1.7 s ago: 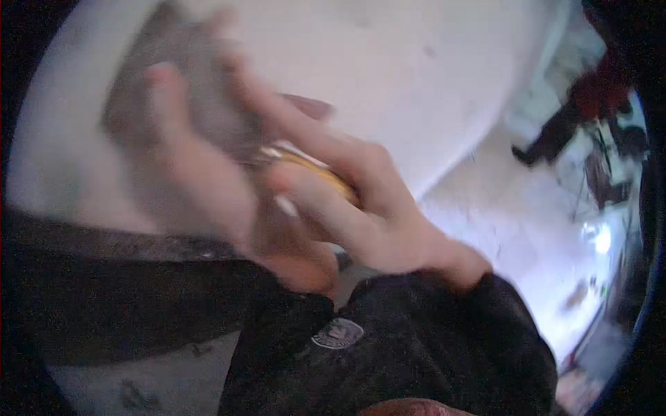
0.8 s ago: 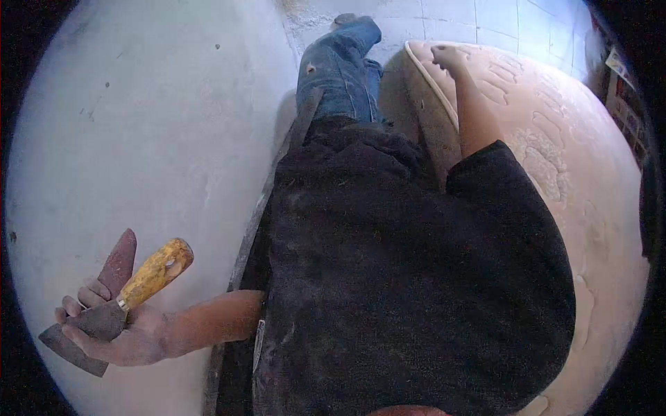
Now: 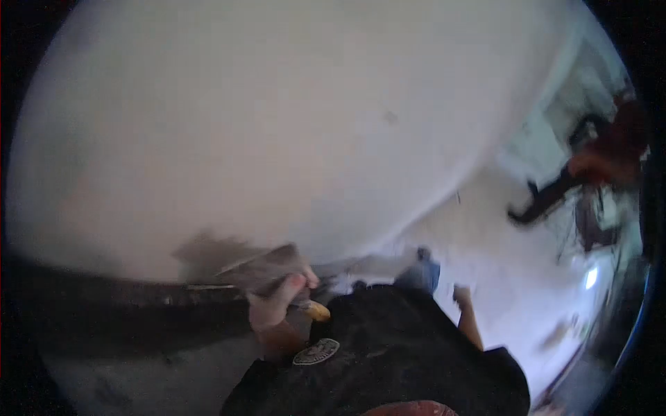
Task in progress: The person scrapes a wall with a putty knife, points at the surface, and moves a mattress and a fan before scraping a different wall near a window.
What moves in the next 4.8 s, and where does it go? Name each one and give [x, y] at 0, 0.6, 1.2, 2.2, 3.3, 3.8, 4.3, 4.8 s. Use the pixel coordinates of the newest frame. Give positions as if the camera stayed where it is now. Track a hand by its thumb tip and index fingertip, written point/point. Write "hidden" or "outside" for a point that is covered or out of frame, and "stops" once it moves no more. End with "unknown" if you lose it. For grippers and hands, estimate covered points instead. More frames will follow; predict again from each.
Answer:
putty knife with yellow wooden handle: [279, 279] [373, 308] [448, 358] [454, 355] [465, 331] [455, 339] [401, 397] [327, 350]
left hand: [298, 273]/[303, 271] [371, 295]/[371, 292] [442, 351]/[442, 345] [445, 352]/[442, 346] [453, 332]/[450, 325] [441, 354]/[435, 335] [390, 412]/[382, 400] [323, 352]/[309, 342]
right hand: [452, 284]/[452, 295] [460, 195]/[465, 199] [450, 222]/[448, 220] [451, 215]/[442, 216] [438, 235]/[431, 240] [481, 314]/[480, 312] [430, 384]/[432, 373] [382, 349]/[382, 340]

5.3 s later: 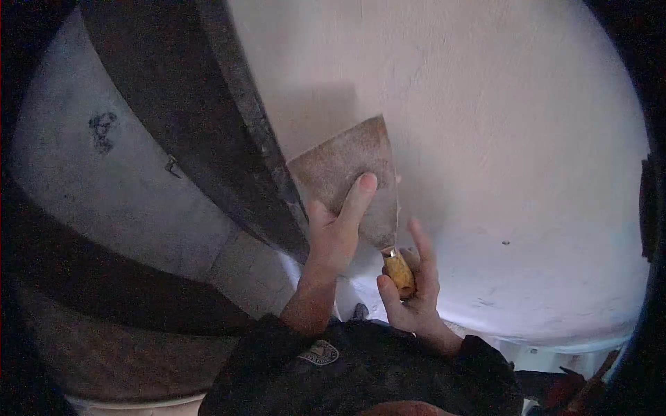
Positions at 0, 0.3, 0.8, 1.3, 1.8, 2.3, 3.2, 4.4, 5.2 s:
putty knife with yellow wooden handle: [366, 203] [389, 179] [370, 164] [376, 93] [471, 89] [455, 88] [440, 111] [447, 98] [448, 86]
left hand: [367, 174]/[370, 165] [395, 156]/[395, 148] [381, 141]/[396, 143] [382, 61]/[418, 84] [484, 80]/[500, 109] [462, 96]/[484, 101] [465, 112]/[476, 137] [467, 89]/[491, 100] [472, 77]/[494, 102]
right hand: [382, 277]/[396, 233] [387, 260]/[412, 207] [352, 243]/[373, 204] [352, 181]/[389, 141] [456, 141]/[477, 119] [423, 159]/[456, 127] [411, 182]/[440, 150] [430, 175]/[453, 137] [430, 158]/[449, 130]

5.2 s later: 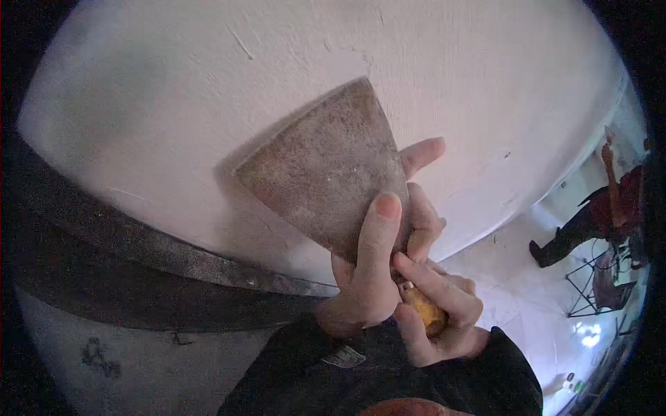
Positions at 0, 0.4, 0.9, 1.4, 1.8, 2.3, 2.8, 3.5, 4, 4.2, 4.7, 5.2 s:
putty knife with yellow wooden handle: [349, 198] [360, 199] [344, 217] [355, 233] [350, 219] [377, 216] [366, 219] [360, 218] [357, 205] [360, 201] [353, 208] [366, 240]
folded reddish-brown sandpaper: hidden hidden [419, 245] [402, 245] [408, 242] hidden hidden hidden hidden hidden hidden hidden
left hand: [384, 183]/[422, 149] [399, 187]/[424, 149] [352, 167]/[394, 148] [357, 190]/[381, 176] [376, 220]/[352, 181] [411, 207]/[441, 174] [393, 202]/[428, 174] [391, 209]/[427, 172] [387, 197]/[423, 165] [392, 199]/[430, 158] [382, 200]/[432, 162] [405, 250]/[451, 192]
right hand: [403, 310]/[398, 256] [412, 305]/[404, 252] [399, 318]/[398, 264] [393, 328]/[404, 274] [391, 332]/[398, 282] [412, 311]/[414, 260] [405, 304]/[402, 258] [407, 305]/[405, 259] [402, 293]/[402, 247] [408, 298]/[407, 247] [407, 296]/[407, 248] [414, 326]/[420, 281]

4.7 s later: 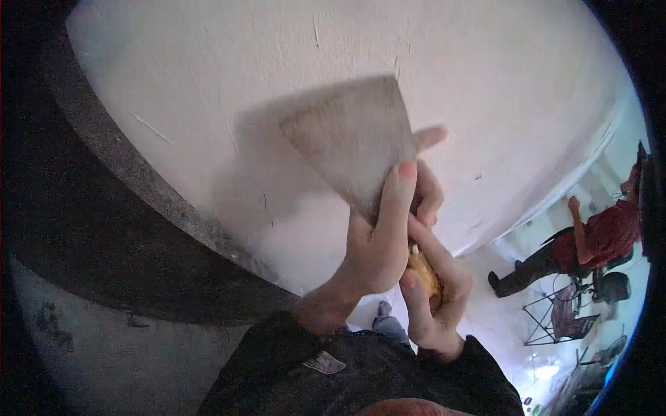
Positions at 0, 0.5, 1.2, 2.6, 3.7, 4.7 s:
putty knife with yellow wooden handle: [369, 172] [384, 198] [378, 189] [378, 185] [362, 297] [348, 309]
left hand: [407, 158]/[442, 141] [430, 197]/[457, 166] [421, 200]/[446, 171] [430, 185]/[464, 158] [392, 308]/[402, 290] [328, 307]/[329, 308]
right hand: [409, 266]/[414, 215] [416, 296]/[428, 245] [412, 289]/[419, 240] [407, 298]/[413, 249] [393, 350]/[395, 319] [377, 327]/[379, 315]

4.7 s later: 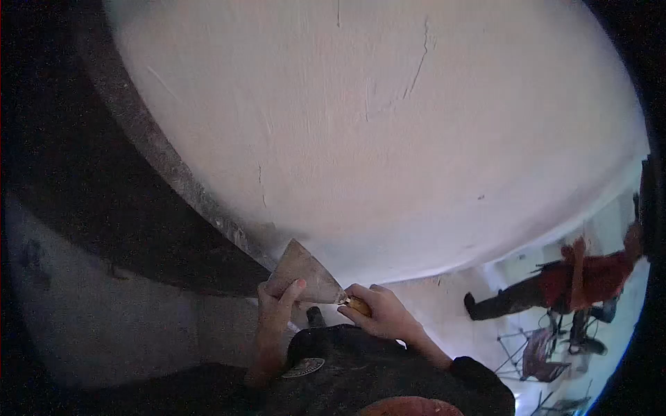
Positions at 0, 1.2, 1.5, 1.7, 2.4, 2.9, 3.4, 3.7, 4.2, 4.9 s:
putty knife with yellow wooden handle: [316, 285] [426, 225] [501, 202] [523, 194] [326, 193] [225, 168] [248, 158] [255, 138] [280, 145] [268, 166]
left hand: [296, 277]/[297, 279] [265, 246]/[278, 279] [249, 253]/[264, 276] [220, 253]/[236, 269] [235, 233]/[250, 246] [195, 149]/[216, 156] [223, 133]/[238, 124] [227, 119]/[246, 112] [265, 125]/[295, 128] [263, 156]/[284, 152]
right hand: [344, 312]/[349, 300] [414, 266]/[412, 267] [454, 223]/[451, 230] [472, 233]/[470, 232] [304, 237]/[304, 234] [240, 240]/[246, 216] [258, 239]/[287, 186] [263, 220]/[292, 172] [267, 226]/[304, 192] [265, 228]/[288, 196]

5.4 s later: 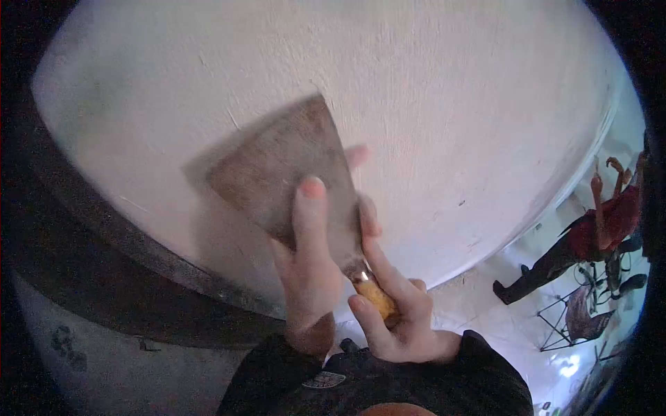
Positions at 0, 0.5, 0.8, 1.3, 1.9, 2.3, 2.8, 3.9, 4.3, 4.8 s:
putty knife with yellow wooden handle: [309, 198] [381, 258] [412, 256] [390, 317] [479, 262] [489, 227] [462, 287] [498, 233] [498, 228] [536, 217]
folded reddish-brown sandpaper: hidden hidden [345, 316] [352, 363] [359, 412] outside outside [322, 415] [326, 407] outside
left hand: [307, 184]/[355, 168] [383, 273]/[383, 245] [317, 317]/[318, 277] [403, 331]/[403, 322] [360, 403]/[344, 403] outside [299, 411]/outside [315, 414]/[306, 413] [320, 404]/[311, 404] [332, 411]/[323, 408]
right hand: [358, 300]/[368, 233] [407, 320]/[412, 290] [419, 310]/[426, 293] [429, 348]/[423, 326] [501, 298]/[492, 286] [502, 278]/[493, 255] [489, 309]/[484, 293] [496, 262]/[503, 245] [493, 256]/[501, 239] [536, 258]/[526, 245]

